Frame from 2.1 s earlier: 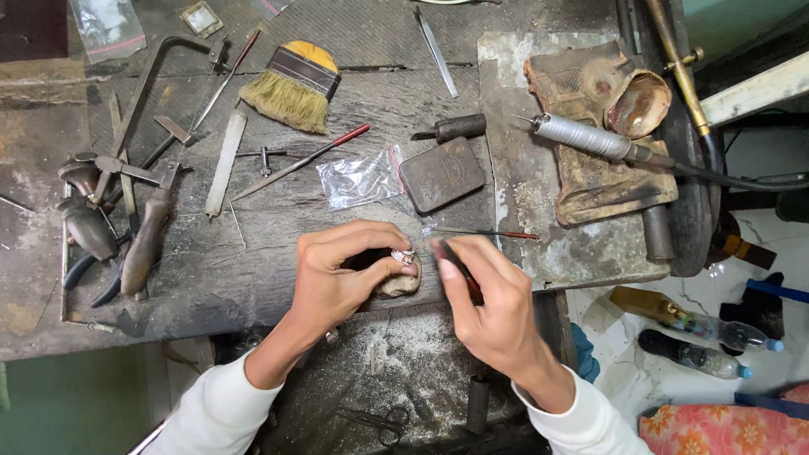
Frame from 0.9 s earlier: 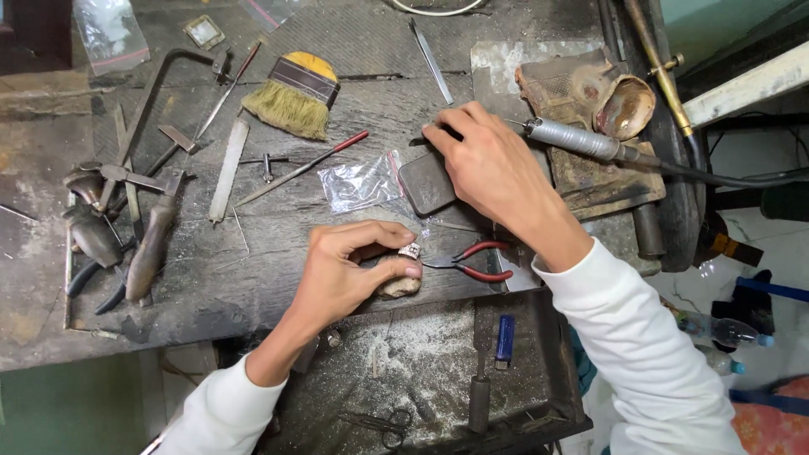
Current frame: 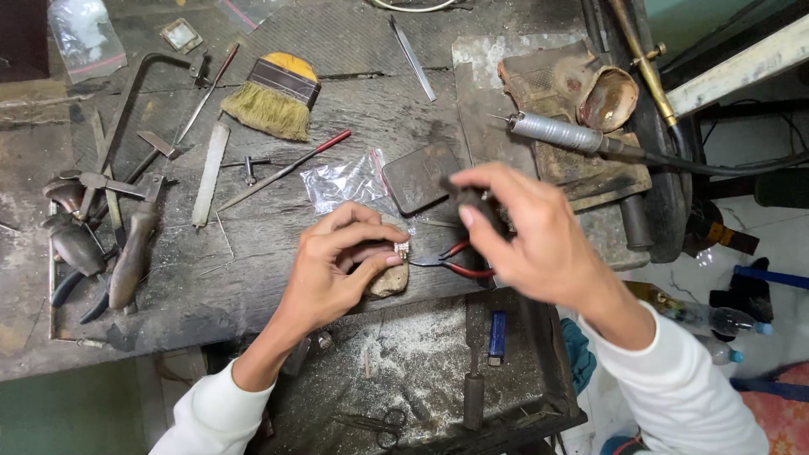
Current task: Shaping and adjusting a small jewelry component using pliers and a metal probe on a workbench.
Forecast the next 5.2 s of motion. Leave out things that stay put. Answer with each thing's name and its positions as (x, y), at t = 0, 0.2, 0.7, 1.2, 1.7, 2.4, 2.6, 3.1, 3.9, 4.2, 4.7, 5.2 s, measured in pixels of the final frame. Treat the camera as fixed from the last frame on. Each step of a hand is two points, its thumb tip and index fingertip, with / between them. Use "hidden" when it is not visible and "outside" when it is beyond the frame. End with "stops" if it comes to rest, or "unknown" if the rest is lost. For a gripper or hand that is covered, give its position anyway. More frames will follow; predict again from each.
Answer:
stubby dark-handled tool with flat metal tip: (478, 206) (469, 252) (460, 271) (454, 273) (446, 270) (428, 274) (428, 274) (421, 274) (441, 234) (436, 236) (452, 253) (457, 225)
left hand: (401, 251)/(408, 230) (402, 251)/(410, 233) (396, 261)/(410, 252) (395, 260)/(405, 256) (394, 263)/(403, 263) (395, 264)/(399, 263) (394, 262)/(400, 263) (393, 261)/(399, 262) (391, 260)/(379, 244) (391, 261)/(379, 231) (394, 257)/(400, 244) (393, 256)/(409, 231)
right hand: (464, 197)/(458, 176) (449, 234)/(442, 213) (441, 265)/(429, 249) (432, 273)/(419, 261) (431, 270)/(415, 270) (428, 281)/(415, 276) (427, 279)/(416, 275) (423, 281)/(414, 277) (411, 249)/(403, 241) (406, 248)/(399, 242) (432, 253)/(421, 230) (449, 226)/(436, 214)

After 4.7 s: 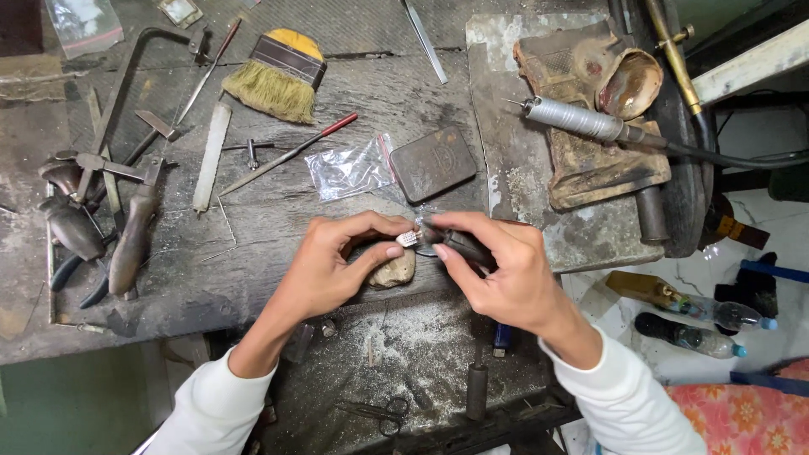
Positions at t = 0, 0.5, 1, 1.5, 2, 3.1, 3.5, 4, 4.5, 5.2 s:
small silver ring: (407, 238) (408, 244) (398, 239) (400, 241) (398, 236) (400, 237) (392, 241) (388, 240) (390, 237) (406, 264)
red-handled pliers: (427, 253) (427, 253) (427, 253) (427, 253) (427, 253) (427, 253) (427, 253) (427, 253) (458, 252) (447, 309)
stubby dark-handled tool with flat metal tip: (463, 245) (468, 217) (409, 90) (408, 98) (421, 102) stops
left hand: (401, 247)/(407, 233) (400, 246)/(418, 220) (397, 252)/(395, 221) (391, 247)/(406, 237) (389, 234)/(413, 223) (393, 254)/(410, 227) (397, 254)/(390, 237) (410, 255)/(395, 228) (415, 259)/(399, 240) (413, 281)/(400, 252)
right hand: (441, 244)/(430, 220) (460, 216)/(446, 203) (424, 103)/(415, 82) (413, 113)/(404, 82) (484, 240)/(473, 236) (470, 237)/(453, 233) (486, 220)/(475, 216) (471, 234)/(454, 228) (462, 273)/(444, 265) (455, 301)/(427, 292)

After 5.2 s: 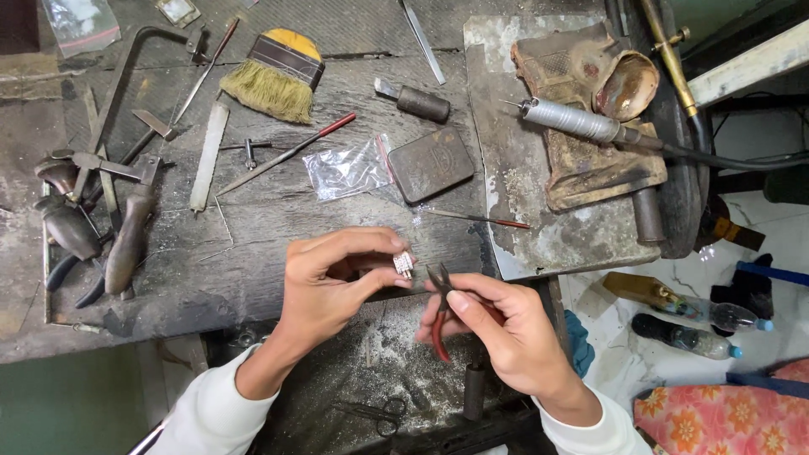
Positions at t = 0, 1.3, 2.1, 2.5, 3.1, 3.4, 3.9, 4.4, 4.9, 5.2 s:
small silver ring: (403, 263) (404, 275) (406, 273) (406, 276) (322, 240) (343, 210) (406, 218) (411, 221) stops
red-handled pliers: (444, 307) (453, 317) (454, 317) (440, 296) (463, 361) (481, 334) (471, 242) (454, 224) (461, 224) (462, 227)
left hand: (410, 280)/(397, 251) (404, 282)/(403, 265) (409, 280)/(411, 260) (406, 271)/(404, 275) (389, 307)/(399, 297) (329, 199)/(336, 202) (399, 215)/(409, 201) (400, 220)/(403, 207) (407, 228)/(403, 211) (415, 237)/(401, 216)
right hand: (452, 300)/(424, 292) (444, 306)/(416, 310) (444, 306)/(428, 339) (434, 307)/(414, 319) (414, 404)/(418, 424) (476, 344)/(476, 365) (429, 250)/(438, 221) (418, 229)/(424, 204) (424, 228)/(431, 201) (428, 230)/(433, 203)

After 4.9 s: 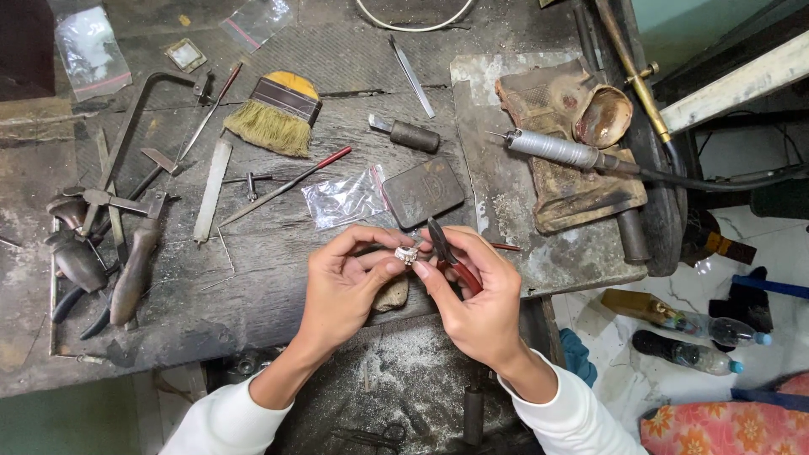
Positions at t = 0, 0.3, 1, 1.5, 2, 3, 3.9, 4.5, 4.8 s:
small silver ring: (406, 255) (406, 256) (408, 260) (406, 260) (398, 251) (389, 245) (352, 225) (356, 230) (359, 230)
red-handled pliers: (451, 258) (453, 260) (448, 264) (445, 269) (464, 270) (490, 292) (546, 268) stops
thin metal probe with dark red handle: (502, 245) (502, 245) (502, 245) (502, 245) (502, 245) (502, 245) (445, 241) (410, 238) (452, 233)
left hand: (402, 259)/(398, 243) (409, 268)/(396, 247) (413, 272)/(395, 255) (419, 275)/(402, 249) (399, 256)/(398, 235) (383, 249)/(382, 231) (364, 232)/(348, 212) (368, 237)/(356, 219) (370, 238)/(359, 221)
right hand: (418, 260)/(423, 234) (421, 262)/(425, 235) (425, 266)/(425, 238) (429, 267)/(423, 241) (442, 259)/(436, 235) (489, 285)/(483, 273) (434, 207)/(437, 202) (396, 259)/(411, 249) (430, 238)/(438, 239)

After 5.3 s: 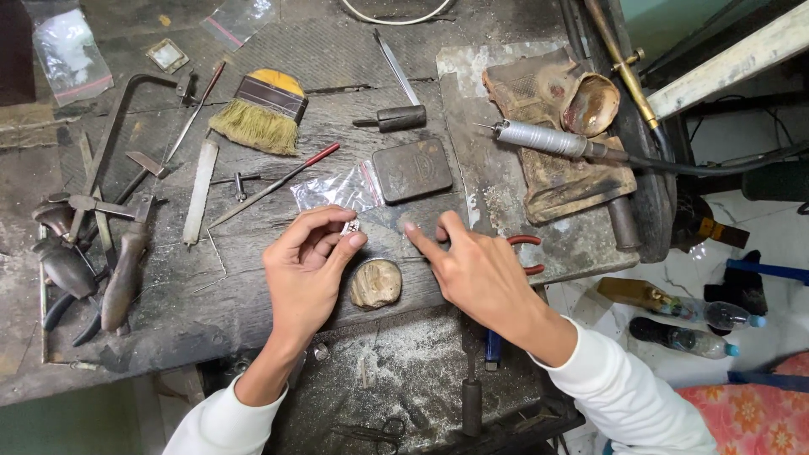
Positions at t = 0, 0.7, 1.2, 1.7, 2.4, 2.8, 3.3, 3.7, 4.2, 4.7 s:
small silver ring: (351, 226) (353, 229) (358, 232) (355, 231) (359, 227) (361, 227) (360, 226) (361, 227) (362, 227) (370, 231)
thin metal probe with dark red handle: (434, 229) (423, 234) (424, 234) (424, 235) (499, 202) (480, 210) (458, 219) (440, 226) stops
right hand: (435, 253)/(414, 235) (428, 236)/(416, 231) (441, 255)/(425, 238) (431, 237)/(424, 234) (489, 241)/(490, 207) (438, 218)/(413, 201) (430, 212)/(405, 191) (463, 250)/(441, 232) stops

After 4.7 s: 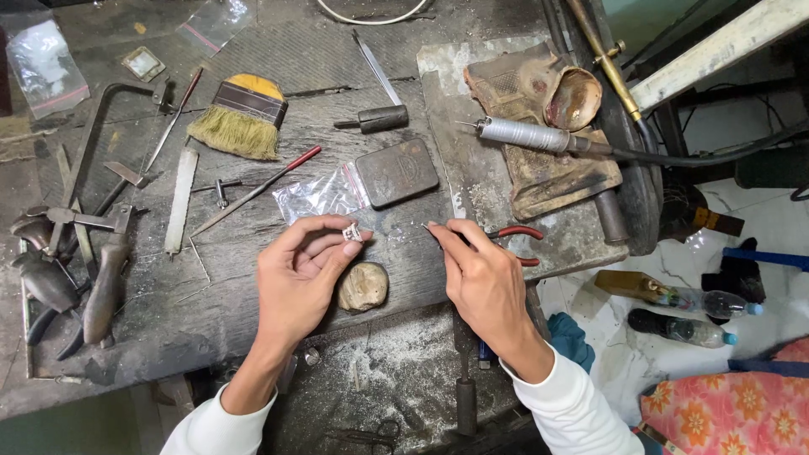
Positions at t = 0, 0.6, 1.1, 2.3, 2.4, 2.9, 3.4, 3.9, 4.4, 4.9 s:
small silver ring: (353, 233) (377, 267) stops
thin metal probe with dark red handle: (426, 226) (425, 284) (394, 266) (389, 271) (389, 272) (387, 269) hidden hidden hidden (413, 238)
left hand: (356, 245)/(347, 222) (388, 278)/(384, 261) (380, 277)/(388, 261) (385, 279)/(384, 269) stops
right hand: (449, 245)/(430, 231) (430, 275)/(415, 259) (421, 280)/(405, 264) (415, 281)/(396, 267) (415, 282)/(396, 266) (413, 282)/(394, 266) (411, 281)/(394, 266) (410, 289)/(391, 267) (448, 266)/(421, 246) (436, 257)/(415, 242)

